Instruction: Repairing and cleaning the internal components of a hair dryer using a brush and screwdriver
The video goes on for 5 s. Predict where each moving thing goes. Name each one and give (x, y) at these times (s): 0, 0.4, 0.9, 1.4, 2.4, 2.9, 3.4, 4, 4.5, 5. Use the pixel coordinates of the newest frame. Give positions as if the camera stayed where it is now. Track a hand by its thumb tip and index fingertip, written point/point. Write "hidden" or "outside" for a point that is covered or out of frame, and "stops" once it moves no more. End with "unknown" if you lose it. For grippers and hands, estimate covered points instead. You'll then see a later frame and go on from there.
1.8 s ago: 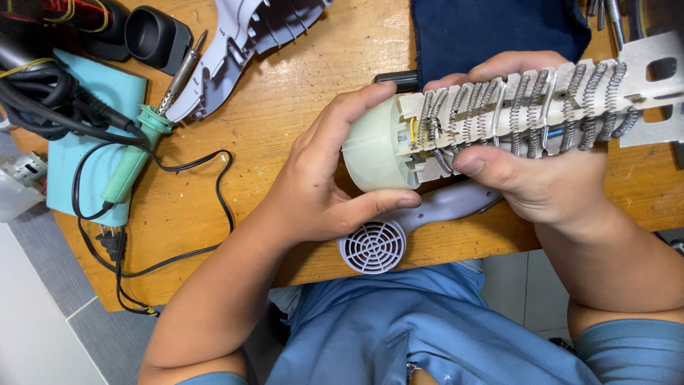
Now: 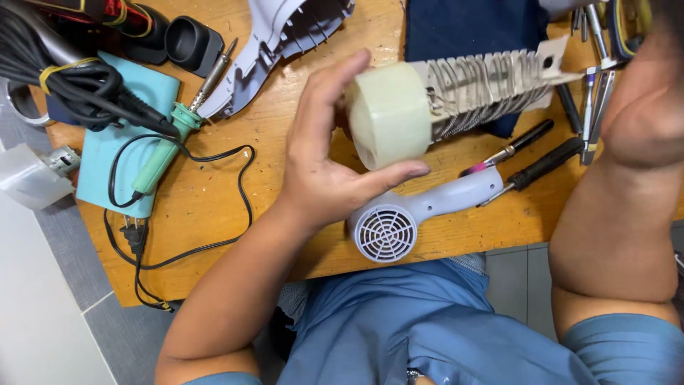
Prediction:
heating coil and fan assembly: (449, 98) (434, 153) (434, 165) (423, 164) (426, 170) (410, 168) (411, 181) (405, 178) (420, 187) (443, 202)
black flathead screwdriver with red marking: (540, 167) (540, 167) (540, 167) (540, 167) (540, 167) (540, 167) (540, 167) (540, 167) (527, 182) (583, 302)
left hand: (422, 172)/(358, 59) (446, 231)/(405, 133) (440, 228)/(407, 136) (416, 180)/(417, 151) (444, 203)/(414, 113) (437, 220)/(385, 128) (444, 206)/(395, 137) (437, 208)/(382, 129) (442, 224)/(396, 143) (434, 241)/(420, 162)

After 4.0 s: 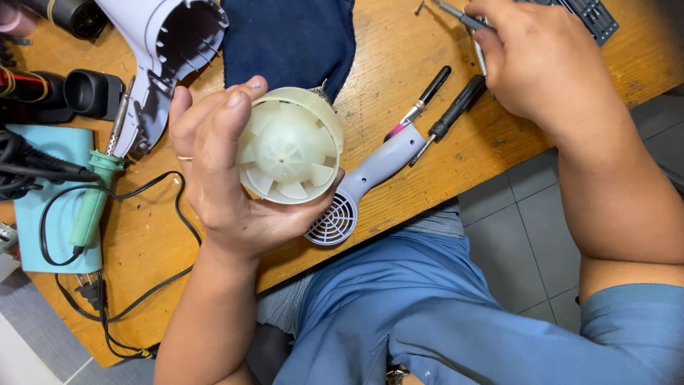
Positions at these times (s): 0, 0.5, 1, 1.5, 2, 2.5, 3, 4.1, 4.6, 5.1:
heating coil and fan assembly: (291, 144) (308, 149) (329, 155) (338, 161) (339, 158) (335, 154) (328, 152) (317, 152) (324, 157) (303, 152)
black flathead screwdriver with red marking: (451, 115) (446, 126) (524, 219) (404, 225) (411, 220) (409, 217) (408, 210) (494, 189) (432, 189) (440, 106)
left hand: (343, 167)/(238, 101) (348, 179)/(262, 112) (336, 195)/(294, 124) (330, 192)/(314, 136) (337, 194)/(310, 134) (331, 183)/(302, 129) (331, 195)/(293, 130) (336, 194)/(283, 146) (322, 201)/(302, 162) (357, 190)/(287, 144)
right hand: (484, 35)/(470, 4) (464, 130)/(457, 103) (578, 277)/(558, 214) (421, 252)/(441, 204) (431, 257)/(442, 207) (430, 260)/(441, 214) (440, 251)/(441, 216) (536, 229)/(533, 178) (465, 237)/(456, 192) unknown

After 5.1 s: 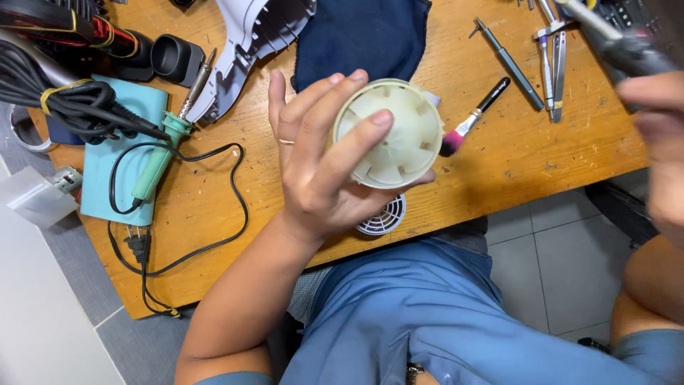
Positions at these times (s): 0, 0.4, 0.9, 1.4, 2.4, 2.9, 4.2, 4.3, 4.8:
heating coil and fan assembly: (389, 133) (292, 65) (337, 53) (291, 33) (187, 54) (214, 47) (304, 51) (299, 51) (316, 53)
black flathead screwdriver with red marking: (516, 117) (516, 75) (516, 81) (516, 86) stops
pink-bristled brush with black handle: (476, 114) (476, 114) (476, 114) (476, 114) (476, 114) (476, 114) (372, 102) (379, 110) (391, 99)
left hand: (429, 179)/(380, 122) (205, 116)/(169, 83) (236, 63)/(230, 25) (217, 37)/(288, 28) (125, 52)/(224, 18) (167, 66)/(236, 30) (292, 88)/(272, 76) (287, 89)/(271, 75) (294, 101)/(281, 80)

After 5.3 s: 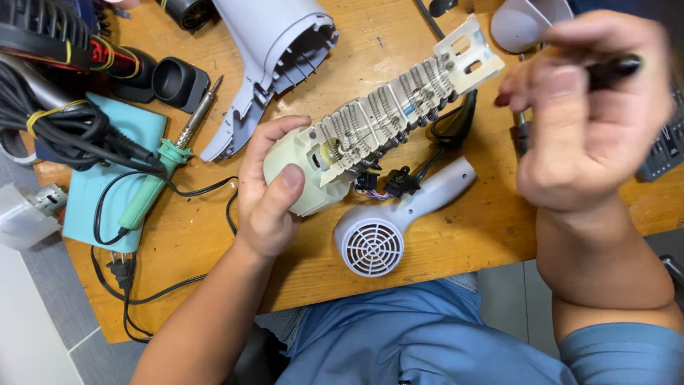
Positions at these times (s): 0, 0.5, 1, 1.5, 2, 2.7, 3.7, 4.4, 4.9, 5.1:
heating coil and fan assembly: (376, 123) (379, 130) (365, 109) (353, 104) (365, 105) (403, 142) (342, 114) (327, 112) (333, 115) (327, 113)
pink-bristled brush with black handle: (577, 79) (520, 98) (591, 84) (509, 81) (478, 131) (515, 55) (436, 192) (394, 178) (420, 159) (421, 153)
left hand: (296, 174)/(303, 126) (295, 174)/(308, 126) (288, 170)/(296, 118) (290, 154)/(293, 119) (317, 176)/(306, 133) (347, 202)/(352, 139) (340, 181)/(341, 143) (331, 172)/(333, 136) (336, 176)/(336, 138) (331, 169)/(333, 133)
right hand: (556, 78)/(558, 36) (473, 97)/(482, 34) (576, 72)/(554, 44) (510, 103)/(511, 65) (508, 137)/(492, 100) (507, 107)/(513, 48) (455, 222)/(440, 172) (400, 205)/(390, 168) (433, 185)/(424, 146) (426, 184)/(415, 151)

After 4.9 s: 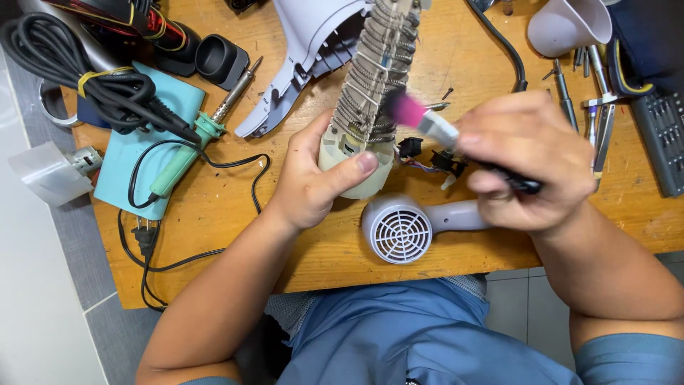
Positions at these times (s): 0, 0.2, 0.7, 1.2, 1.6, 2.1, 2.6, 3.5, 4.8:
heating coil and fan assembly: (372, 98) (366, 96) (362, 98) (362, 98) (363, 98) (368, 94) (387, 103) (393, 96) (367, 94)
pink-bristled brush with black handle: (460, 141) (460, 136) (436, 150) (436, 152) (470, 129) (452, 138) (474, 138) (476, 148) (448, 164)
left hand: (369, 157)/(370, 122) (365, 150)/(367, 118) (363, 148)/(366, 114) (363, 156)/(366, 115) (365, 152)/(366, 114) (369, 159)/(366, 119) (377, 178)/(374, 135) (384, 171)/(371, 130) (366, 154)/(366, 120)
right hand: (469, 168)/(462, 131) (461, 168)/(451, 137) (431, 179)/(428, 150) (445, 182)/(437, 146) (470, 160)/(463, 129) (457, 165)/(451, 132) (492, 171)/(486, 131) (498, 184)/(493, 144) (447, 187)/(440, 154)

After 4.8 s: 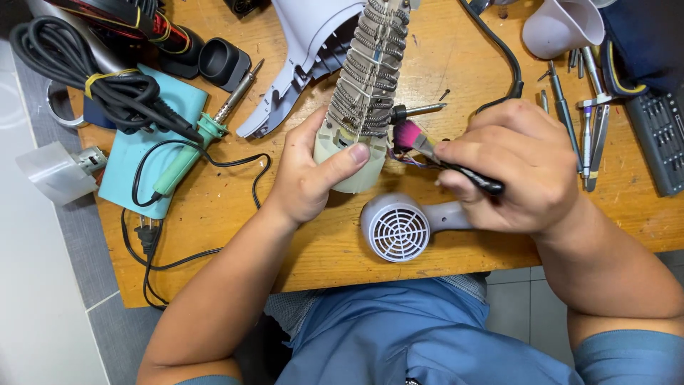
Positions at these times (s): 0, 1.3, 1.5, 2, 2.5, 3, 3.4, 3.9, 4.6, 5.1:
heating coil and fan assembly: (366, 94) (386, 91) (384, 100) (398, 108) (402, 110) (393, 107) (379, 99) (366, 96) (371, 97) (383, 102)
pink-bristled brush with black handle: (445, 160) (476, 136) (500, 126) (501, 100) (520, 110) (503, 116) (430, 168) (448, 152) (436, 155) (472, 126)
left hand: (365, 152)/(365, 119) (384, 164)/(355, 114) (376, 168)/(368, 129) (375, 176)/(383, 142) (379, 179)/(382, 144) (372, 173)/(378, 145) (367, 156)/(378, 134) (359, 145)/(369, 119) (367, 150)/(372, 124) (373, 162)/(378, 128)
right hand: (444, 183)/(437, 152) (482, 164)/(477, 125) (507, 156)/(499, 123) (513, 128)/(509, 91) (538, 142)/(535, 100) (513, 160)/(509, 115) (443, 190)/(430, 155) (450, 182)/(440, 147) (439, 187)/(428, 157) (484, 135)/(474, 113)

